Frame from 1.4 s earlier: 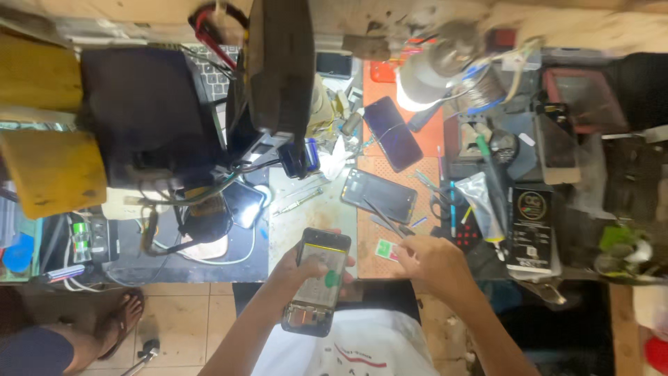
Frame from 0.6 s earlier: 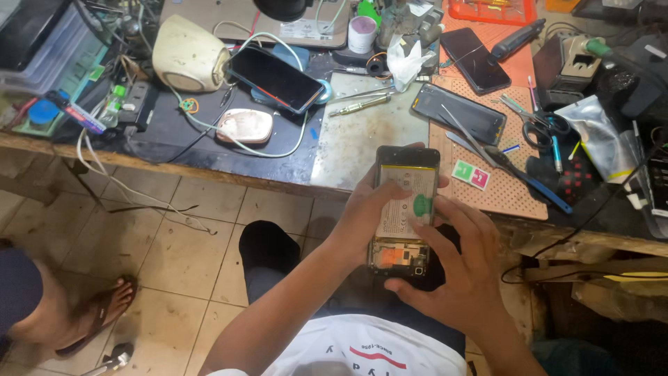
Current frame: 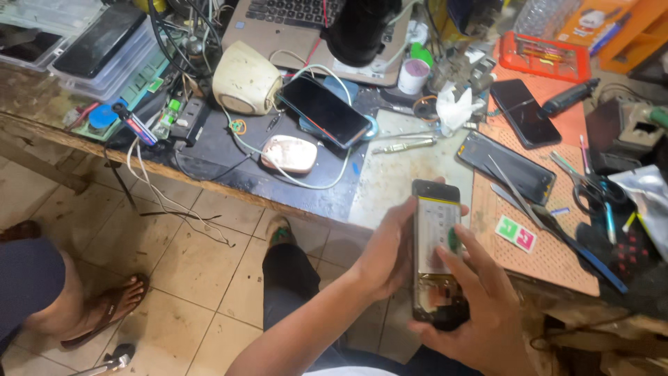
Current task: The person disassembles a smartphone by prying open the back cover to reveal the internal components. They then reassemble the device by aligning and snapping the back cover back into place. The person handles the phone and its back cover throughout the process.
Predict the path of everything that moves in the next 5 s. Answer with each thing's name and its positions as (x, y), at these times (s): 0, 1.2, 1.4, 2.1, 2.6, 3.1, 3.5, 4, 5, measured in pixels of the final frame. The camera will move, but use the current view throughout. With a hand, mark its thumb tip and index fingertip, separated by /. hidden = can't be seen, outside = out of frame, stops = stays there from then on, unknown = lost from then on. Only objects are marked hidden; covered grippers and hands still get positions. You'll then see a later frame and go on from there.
black smartphone with exposed battery: (438, 254) (472, 210) (462, 196) (423, 182) (436, 185) (430, 186) (429, 185) (427, 184) (423, 177)
left hand: (414, 199)/(450, 194) (438, 236)/(464, 165) (446, 237)/(449, 179) (415, 178)/(454, 176) (442, 213)/(442, 167) (437, 211)/(437, 169) (434, 208)/(434, 168) (434, 207)/(432, 167) (419, 215)/(410, 173)
right hand: (411, 328)/(441, 254) (478, 214)/(476, 212) (527, 203)/(490, 229) (431, 231)/(431, 205) (437, 229)/(439, 208) (431, 227)/(431, 207) (429, 228)/(431, 206) (429, 231)/(428, 212) (474, 244)/(469, 233)

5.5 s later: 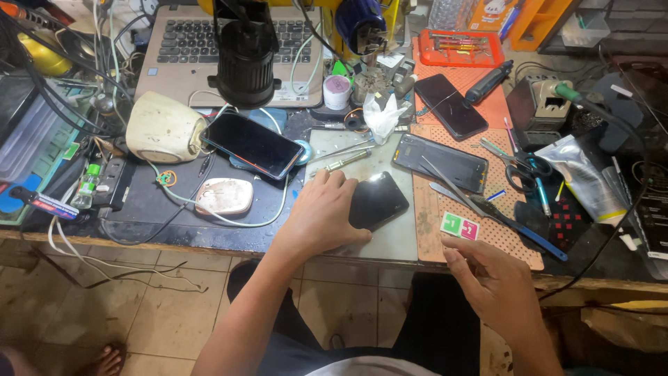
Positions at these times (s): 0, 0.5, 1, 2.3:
black smartphone with exposed battery: (365, 206) (369, 204) (372, 207) (377, 182)
left hand: (370, 242)/(356, 200) (371, 244)/(354, 191) (372, 241)/(356, 207) (390, 225)/(364, 164)
right hand: (452, 260)/(445, 248) (433, 233)/(428, 221) (374, 91)/(394, 88) (494, 179)/(490, 171)

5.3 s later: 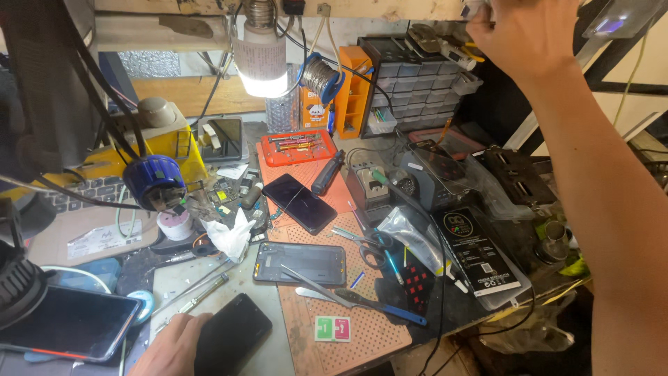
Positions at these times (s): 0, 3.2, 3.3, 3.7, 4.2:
left hand: (229, 370)/(213, 326) outside/(222, 317) outside/(220, 316) (212, 367)/(209, 309) (207, 365)/(205, 322)

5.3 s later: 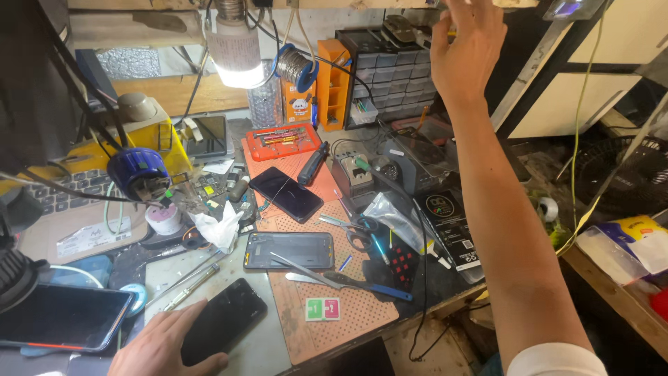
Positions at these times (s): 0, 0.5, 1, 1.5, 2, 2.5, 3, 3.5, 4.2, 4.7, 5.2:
black smartphone with exposed battery: (219, 324) (220, 322) (214, 322) (213, 318) (220, 362) (252, 359) (251, 360) (260, 368) outside (250, 355) (239, 353)
left hand: (226, 363)/(204, 302) (228, 364)/(211, 301) (222, 359)/(205, 310) (215, 352)/(224, 292) outside/(258, 322) outside/(266, 317) outside/(261, 323) outside/(273, 328) outside/(262, 333) outside/(249, 335) outside/(226, 340)
right hand: (459, 22)/(443, 4) (455, 42)/(455, 37) unknown

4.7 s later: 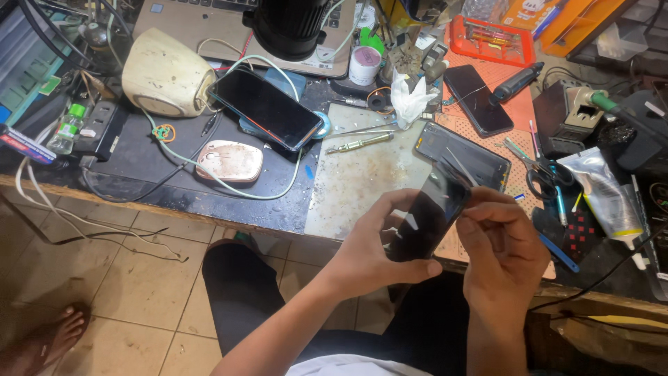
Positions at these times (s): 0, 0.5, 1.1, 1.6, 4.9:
black smartphone with exposed battery: (426, 221) (426, 212) (419, 203) (403, 201) hidden
left hand: (436, 274)/(425, 205) (441, 266)/(408, 197) (436, 251)/(396, 187) (412, 219)/(412, 188) unknown
right hand: (465, 225)/(471, 223) (473, 229)/(471, 232) (459, 227)/(460, 230) (492, 255)/(521, 267) unknown

